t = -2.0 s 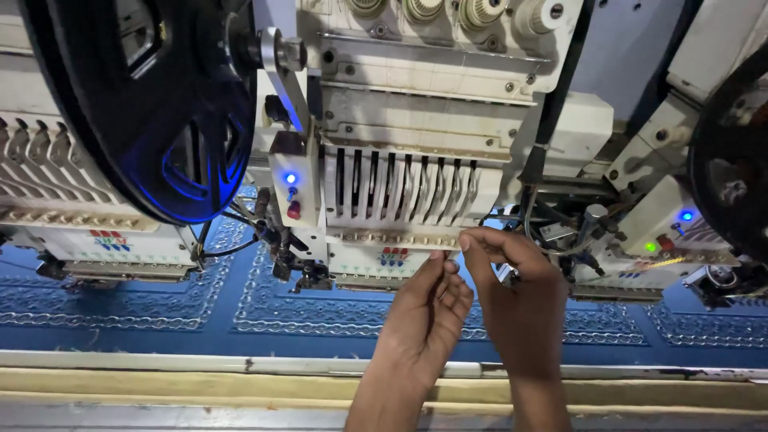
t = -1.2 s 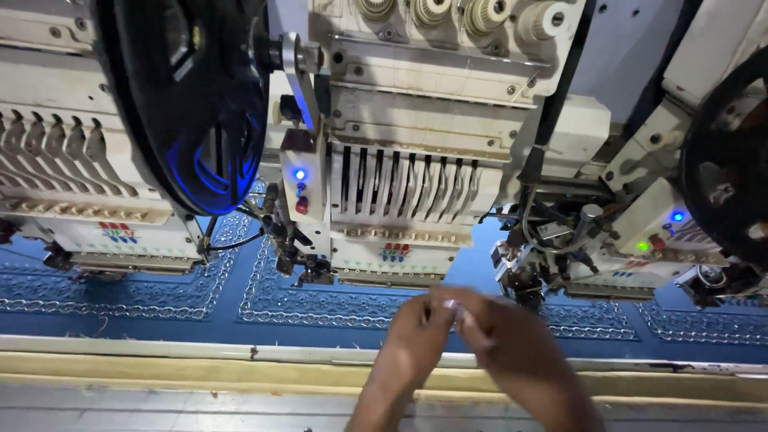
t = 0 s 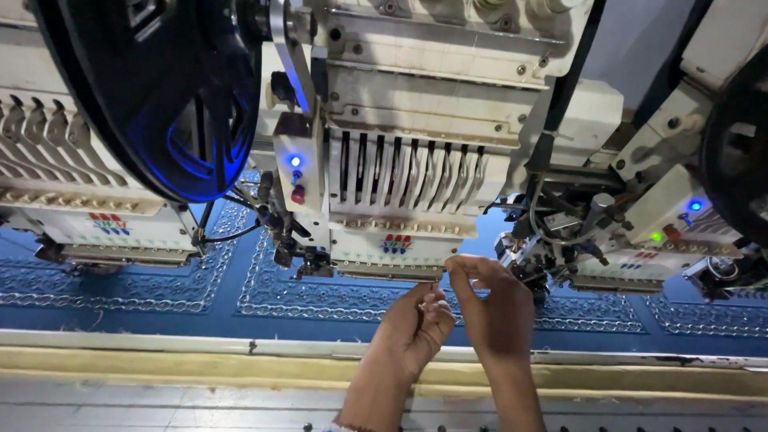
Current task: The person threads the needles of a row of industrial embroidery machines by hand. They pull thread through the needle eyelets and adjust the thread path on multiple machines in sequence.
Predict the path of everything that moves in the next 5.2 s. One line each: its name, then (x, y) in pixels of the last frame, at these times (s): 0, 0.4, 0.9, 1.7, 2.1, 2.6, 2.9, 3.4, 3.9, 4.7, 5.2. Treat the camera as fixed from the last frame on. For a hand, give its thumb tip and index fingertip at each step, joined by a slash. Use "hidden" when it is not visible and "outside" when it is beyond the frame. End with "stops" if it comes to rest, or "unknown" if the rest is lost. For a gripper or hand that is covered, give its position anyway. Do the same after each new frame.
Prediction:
thin pale embroidery thread: (442, 274) (435, 279) (447, 294) (418, 336) (433, 333) (404, 325) (413, 323) (424, 330) (430, 329) (405, 320) (412, 322)
left hand: (434, 283)/(431, 290) (431, 287)/(430, 287) (444, 299)/(436, 326) (419, 313)/(424, 342) outside (385, 315)/(386, 325) (398, 322)/(402, 335) (402, 350)/(415, 357) (410, 335)/(416, 349) (388, 337)/(392, 353) (395, 331)/(403, 344)
right hand: (454, 266)/(450, 266) (442, 275)/(440, 270) (458, 280)/(459, 306) outside (434, 332)/(439, 352) (421, 313)/(414, 322) (427, 293)/(413, 284) (441, 294)/(424, 275) (448, 287)/(449, 291) (424, 293)/(416, 296) (437, 290)/(423, 279)

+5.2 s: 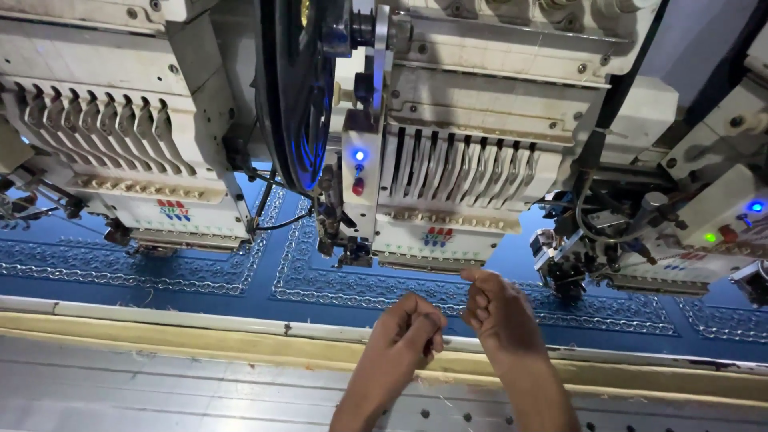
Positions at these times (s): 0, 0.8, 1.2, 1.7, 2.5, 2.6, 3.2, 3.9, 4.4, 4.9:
left hand: (438, 317)/(445, 330) (427, 301)/(441, 312) (431, 304)/(445, 317) (434, 304)/(444, 320) (426, 304)/(439, 318) (426, 304)/(437, 316) (424, 306)/(437, 317) (425, 306)/(440, 317) (435, 301)/(447, 309) (434, 324)/(430, 350)
right hand: (474, 280)/(459, 269) (502, 252)/(488, 236) (487, 244)/(480, 239) (486, 243)/(476, 240) (471, 272)/(468, 268) (471, 275)/(468, 269) (501, 262)/(487, 236) (472, 288)/(459, 291) (450, 365)/(446, 319) (455, 317)/(454, 332)

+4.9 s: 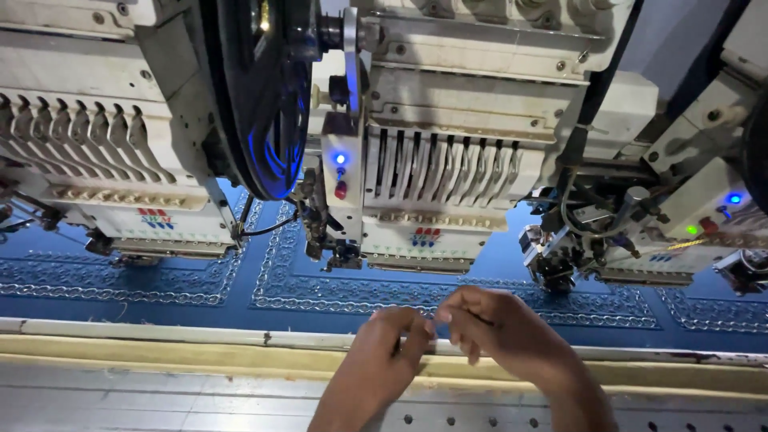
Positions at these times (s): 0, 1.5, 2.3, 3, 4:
thin pale embroidery thread: (434, 319) (451, 348) (445, 295) (438, 308) (430, 270)
left hand: (423, 323)/(420, 350) (454, 417)/outside (436, 269)/(440, 265) (436, 302)/(440, 319) (419, 275)/(427, 280)
right hand: (444, 315)/(443, 331) (454, 337)/(461, 349) (478, 352)/(461, 361) (431, 328)/(423, 324) (440, 268)/(436, 265)

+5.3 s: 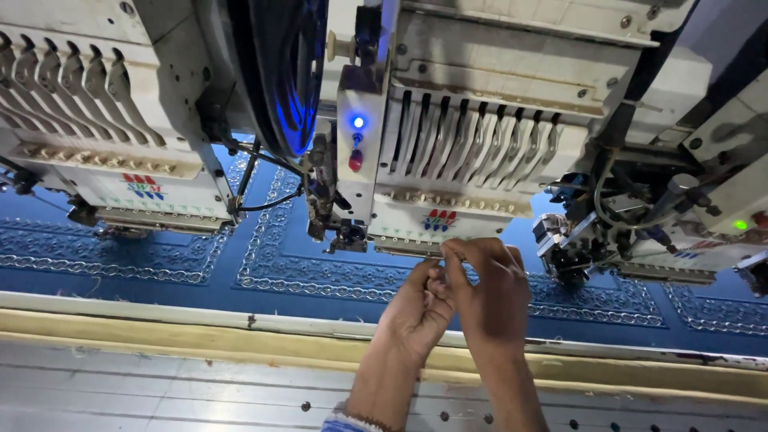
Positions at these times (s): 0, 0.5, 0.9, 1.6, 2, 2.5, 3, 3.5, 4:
thin pale embroidery thread: (440, 260) (436, 296) (435, 321) (436, 300) (434, 294) (428, 301) (445, 318) hidden hidden
left hand: (440, 260)/(431, 266) (434, 318)/(433, 325) (416, 291)/(428, 307) (426, 335)/(447, 345) (415, 334)/(443, 342) (415, 338)/(438, 352) (432, 324)/(445, 348) (402, 384)/(412, 382) outside
right hand: (447, 255)/(449, 245) (436, 285)/(436, 286) (453, 326)/(440, 329) (445, 268)/(427, 278) (451, 258)/(431, 250) (436, 264)/(427, 274) (468, 300)/(416, 284) (490, 423)/(489, 429) outside

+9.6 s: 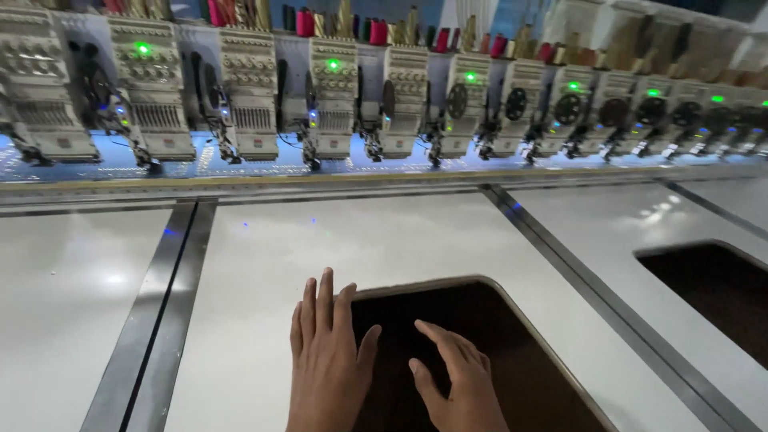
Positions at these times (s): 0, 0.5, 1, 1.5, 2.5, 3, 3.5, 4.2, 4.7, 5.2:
short silvery thread strand: hidden hidden hidden hidden hidden (324, 124) (320, 140) stops
left hand: (379, 323)/(355, 287) (470, 228)/(452, 209) (429, 166)/(417, 156) (368, 138)/(362, 133) (328, 114)/(328, 114) (323, 119)/(323, 121) (317, 139)/(318, 139) (318, 144)/(317, 145) stops
right hand: (418, 360)/(420, 320) (500, 240)/(490, 226) (447, 174)/(440, 168) (383, 149)/(378, 147) (336, 130)/(332, 129) (331, 150)/(330, 154) (325, 151)/(324, 146) stops

